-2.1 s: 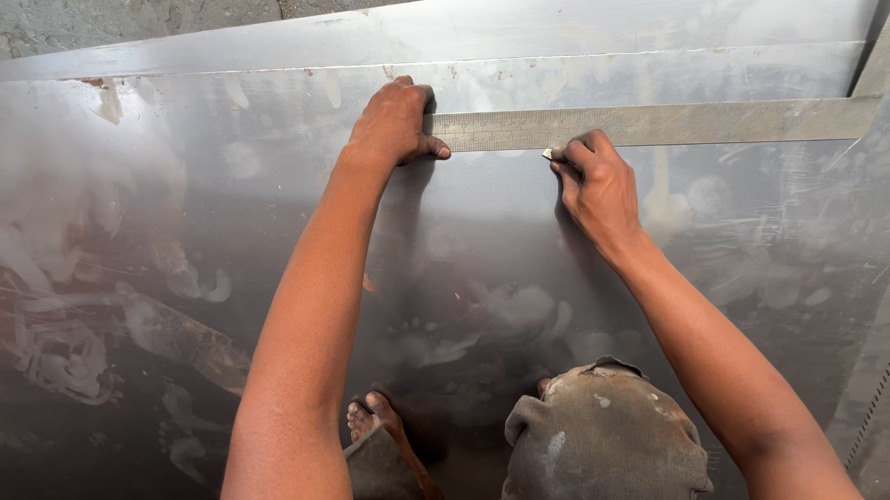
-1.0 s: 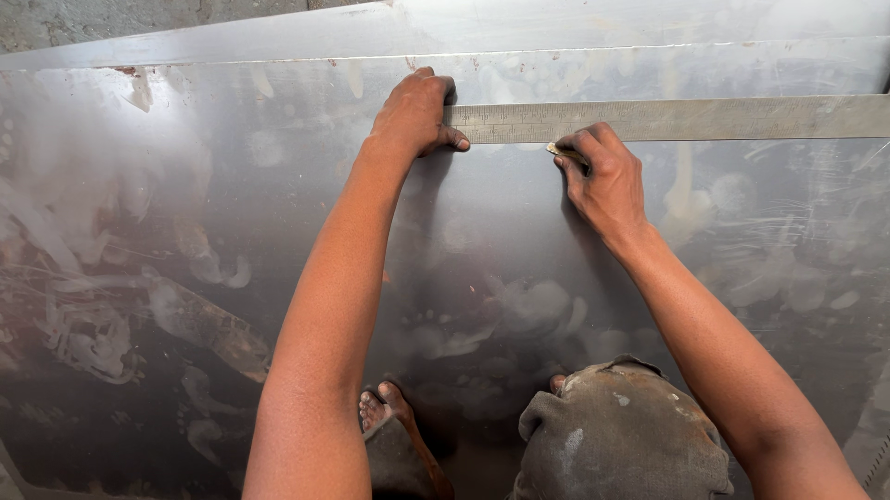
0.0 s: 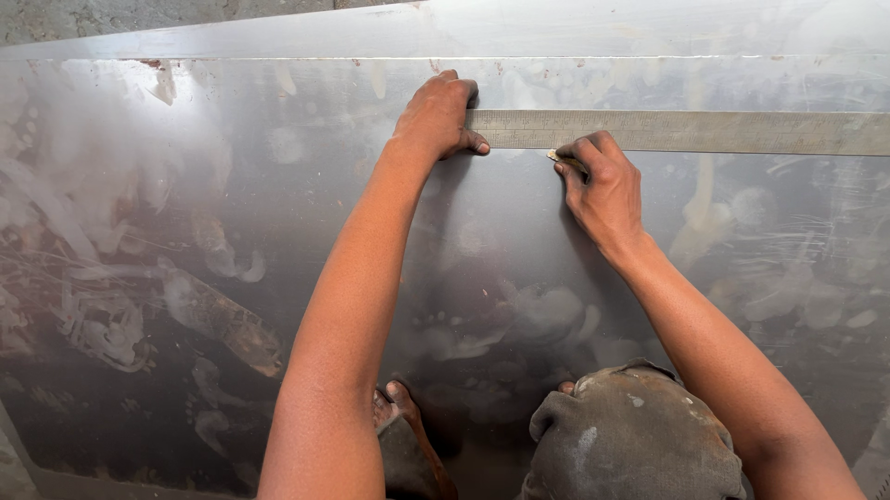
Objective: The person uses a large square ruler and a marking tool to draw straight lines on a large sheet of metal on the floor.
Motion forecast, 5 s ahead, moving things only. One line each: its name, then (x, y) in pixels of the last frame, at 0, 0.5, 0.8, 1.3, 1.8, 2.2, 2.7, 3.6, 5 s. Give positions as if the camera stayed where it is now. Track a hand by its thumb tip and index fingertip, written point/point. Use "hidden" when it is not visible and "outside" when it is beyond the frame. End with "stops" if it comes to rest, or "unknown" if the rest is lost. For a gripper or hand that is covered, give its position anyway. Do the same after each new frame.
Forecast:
large steel L-shaped square ruler: (679, 132) (681, 128) (678, 129) (673, 128) (667, 136) (660, 133) (658, 136) (656, 136) (655, 123)
small yellow marking blade: (563, 160) (554, 264) (545, 154) (536, 150) (534, 266) (534, 158) (521, 233) (515, 227) (660, 409)
right hand: (558, 164)/(562, 154) (567, 269)/(555, 267) (543, 162)/(544, 149) (540, 155)/(541, 146) (540, 282)/(544, 274) (531, 164)/(535, 152) (521, 224)/(518, 226) (510, 222)/(512, 216) (696, 295)/(674, 265)

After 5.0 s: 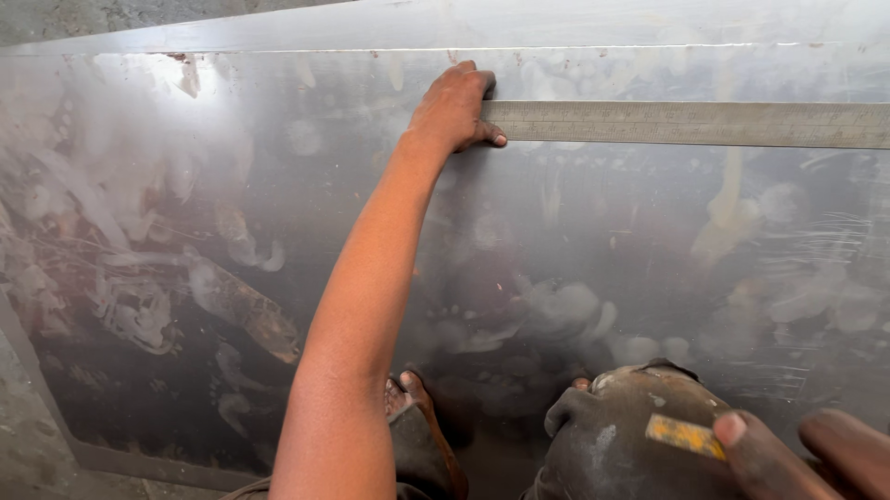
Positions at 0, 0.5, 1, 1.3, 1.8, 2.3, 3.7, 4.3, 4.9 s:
large steel L-shaped square ruler: (702, 124) (708, 123) (709, 124) (724, 125) (691, 124) (272, 109) (419, 106) (348, 165) (377, 143)
small yellow marking blade: (687, 436) (675, 171) (575, 205) (556, 212) (673, 204) (572, 78) hidden hidden hidden
left hand: (505, 149)/(487, 99) (504, 151)/(485, 102) (512, 149)/(496, 99) (518, 146)/(502, 93) (466, 134)/(445, 79) (37, 124)/outside (224, 138)/(193, 123) (306, 193)/(305, 155) (327, 169)/(322, 120)
right hand: (737, 319)/(715, 286) (673, 176)/(665, 164) (586, 205)/(586, 202) (565, 215)/(568, 209) (695, 188)/(693, 173) (596, 93)/(585, 76) (417, 91)/(417, 85) (307, 94)/(311, 90) (252, 49)/(256, 46)

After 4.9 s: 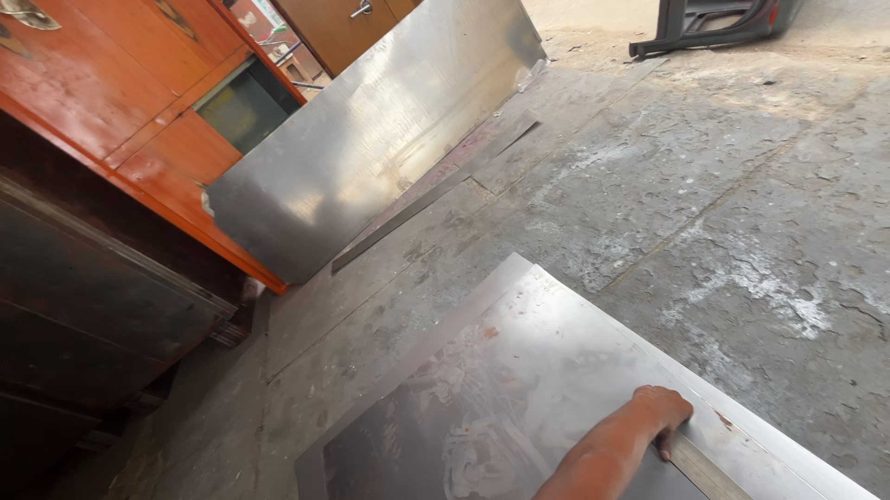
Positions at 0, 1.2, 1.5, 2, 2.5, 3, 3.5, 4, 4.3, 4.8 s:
large steel L-shaped square ruler: (715, 479) (755, 489) (763, 491) outside (749, 485) outside outside outside outside outside
small yellow marking blade: hidden hidden hidden outside outside outside (677, 482) (676, 463) (670, 477) (678, 455)
left hand: (656, 457)/(674, 423) (591, 382)/(594, 342) (600, 379)/(606, 338) (606, 384)/(611, 349) (599, 380)/(604, 339) (608, 388)/(614, 352) (610, 399)/(623, 363) stops
right hand: (716, 382)/(713, 379) outside outside outside outside outside (672, 484)/(680, 478) (670, 465)/(678, 464) (668, 478)/(669, 485) (674, 457)/(682, 457)

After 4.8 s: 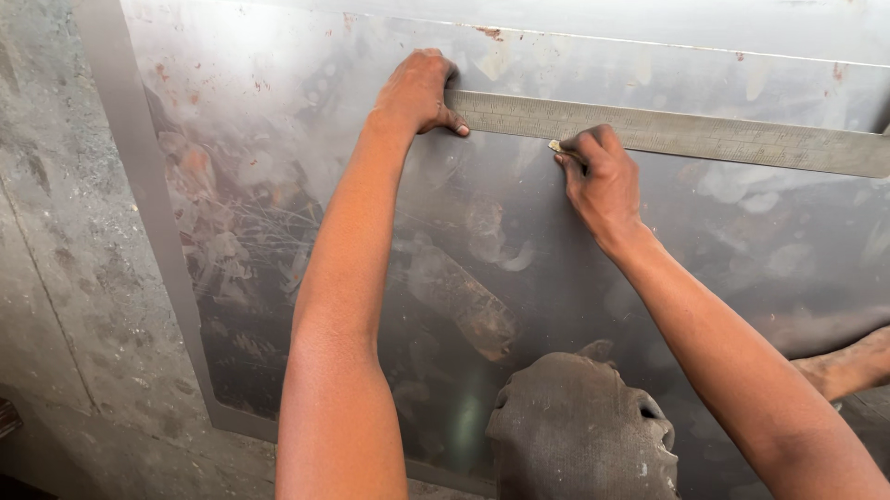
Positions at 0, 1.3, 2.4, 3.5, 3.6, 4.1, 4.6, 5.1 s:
large steel L-shaped square ruler: (656, 132) (825, 213) outside outside outside outside outside outside
small yellow marking blade: (562, 149) outside hidden hidden hidden hidden hidden outside
left hand: (465, 141)/(452, 85) (633, 272)/(631, 228) (867, 238)/(843, 192) (888, 235)/(857, 188) (886, 233)/(855, 191) (881, 237)/(853, 187) (870, 223)/(854, 178) (839, 225)/(835, 177)
right hand: (560, 154)/(566, 147) outside outside outside outside outside outside outside

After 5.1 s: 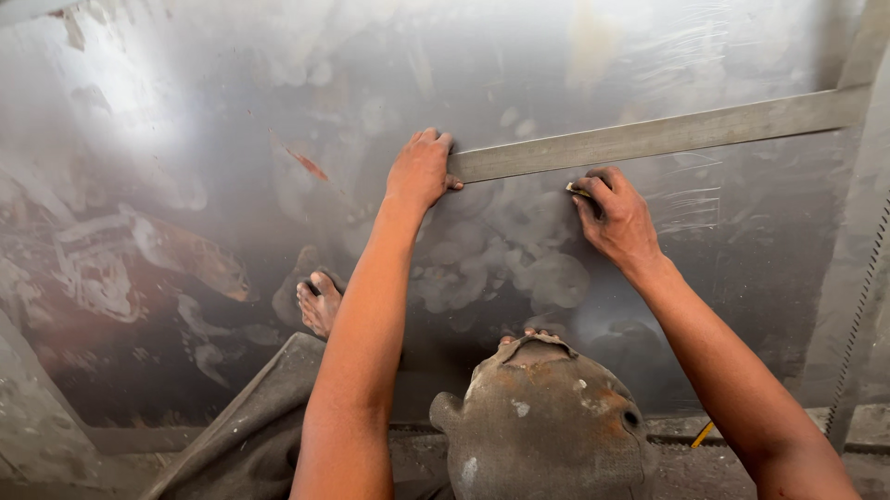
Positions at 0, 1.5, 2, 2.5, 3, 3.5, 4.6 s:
large steel L-shaped square ruler: (647, 137) (676, 165) (650, 164) (636, 162) stops
small yellow marking blade: (578, 190) (836, 190) (781, 178) (785, 183) (816, 185) (805, 170) (738, 268)
left hand: (460, 189)/(445, 151) (490, 195)/(481, 151) (571, 188)/(541, 162) stops
right hand: (577, 200)/(579, 185) (846, 195)/(847, 191) (787, 180)/(787, 176) (774, 188)/(789, 174) (803, 186)/(817, 175) (819, 172)/(815, 172) (735, 288)/(747, 276)

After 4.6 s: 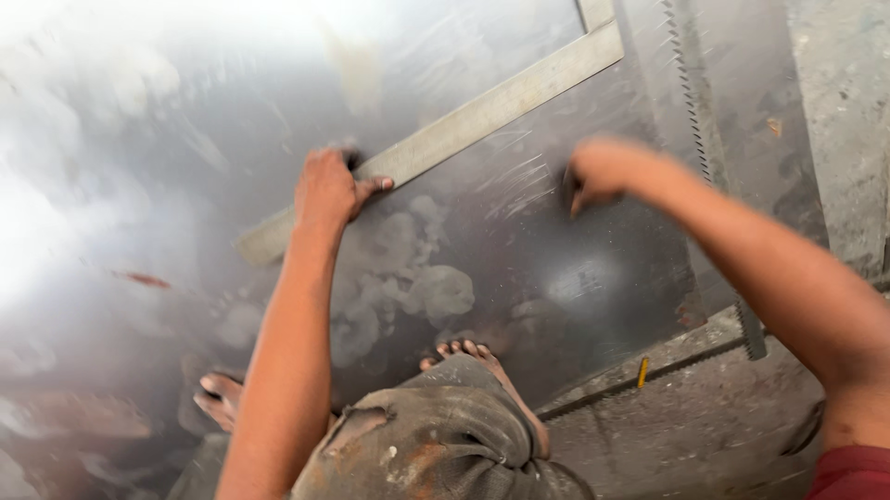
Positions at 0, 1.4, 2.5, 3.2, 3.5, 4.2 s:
large steel L-shaped square ruler: (439, 139) (369, 178) (363, 182) (348, 191) (345, 188) (340, 193)
small yellow marking blade: (572, 194) (479, 131) (306, 247) (287, 245) (370, 289) (274, 252)
left hand: (392, 183)/(355, 169) (260, 274)/(220, 249) (240, 267)/(201, 243) (243, 264)/(205, 242) stops
right hand: (575, 213)/(582, 198) (481, 135)/(482, 134) (318, 254)/(306, 248) (293, 248)/(287, 246) (371, 291)/(380, 282) (278, 253)/(272, 250)

